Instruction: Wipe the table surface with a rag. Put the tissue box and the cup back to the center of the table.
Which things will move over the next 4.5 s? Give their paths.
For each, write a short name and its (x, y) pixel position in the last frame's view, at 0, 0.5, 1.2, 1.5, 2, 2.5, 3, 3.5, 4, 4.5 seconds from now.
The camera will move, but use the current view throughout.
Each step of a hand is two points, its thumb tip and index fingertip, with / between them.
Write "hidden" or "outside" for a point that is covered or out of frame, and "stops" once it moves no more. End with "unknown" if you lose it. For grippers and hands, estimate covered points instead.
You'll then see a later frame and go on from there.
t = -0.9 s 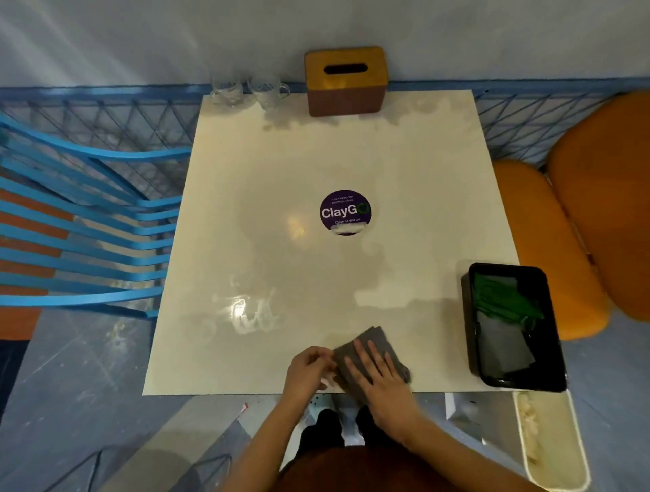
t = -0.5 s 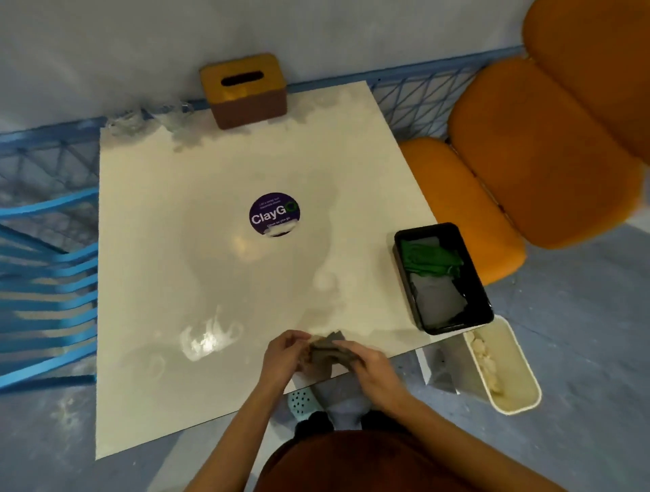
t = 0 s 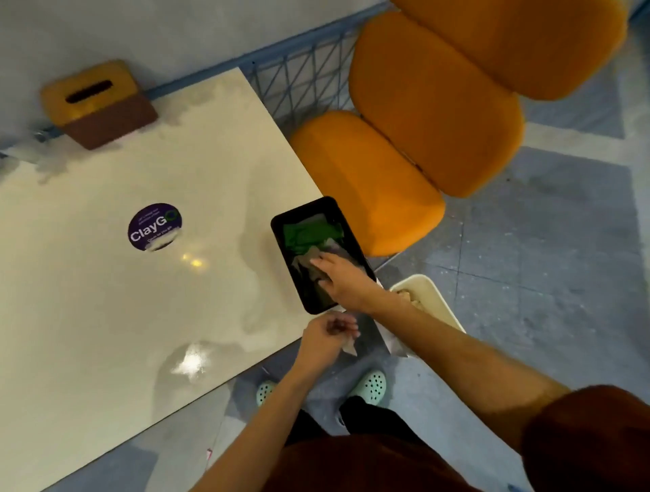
grey rag: (319, 264) (334, 275) (334, 275) (334, 275) (334, 275) hidden hidden hidden hidden hidden
yellow-topped brown tissue box: (99, 103) (99, 103) (99, 103) (99, 103) (99, 103) (99, 103) (99, 103) (104, 102) (111, 151) (127, 186)
scrap of tissue paper: (348, 345) (423, 325) hidden hidden hidden hidden hidden hidden hidden hidden
left hand: (346, 339)/(354, 329) (425, 318)/(428, 312) (439, 310)/(448, 307) (427, 283)/(436, 279) (240, 257)/(255, 249) (36, 221)/(54, 214) (2, 134)/(13, 125) (58, 114)/(49, 118) (65, 167)/(49, 154) (79, 207)/(63, 196)
right hand: (322, 280)/(314, 257) (459, 302)/(450, 297) (460, 325)/(453, 325) (441, 281)/(435, 287) (284, 230)/(278, 240) (119, 192)/(113, 202) (100, 93)/(93, 103) (128, 84)/(133, 88) (136, 135)/(136, 132) (151, 172)/(155, 169)

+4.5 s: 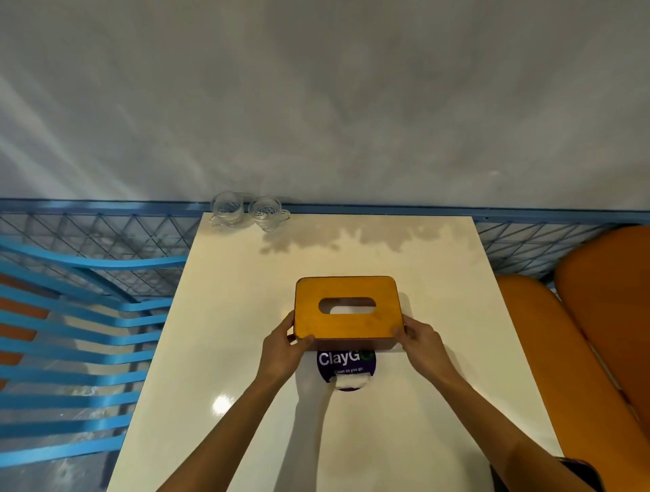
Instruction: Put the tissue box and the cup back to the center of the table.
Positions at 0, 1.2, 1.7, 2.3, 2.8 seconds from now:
clear glass cup: (227, 208) (234, 208) (244, 226) (309, 369) (330, 379)
clear glass cup: (267, 213) (261, 214) (291, 214) (370, 368) (367, 377)
left hand: (315, 333)/(301, 307) (243, 220)/(226, 188) (250, 240)/(238, 201) (317, 404)/(319, 338) (336, 410)/(331, 354)
right hand: (393, 326)/(389, 316) (255, 229)/(260, 192) (278, 234)/(286, 193) (363, 400)/(361, 340) (365, 406)/(368, 352)

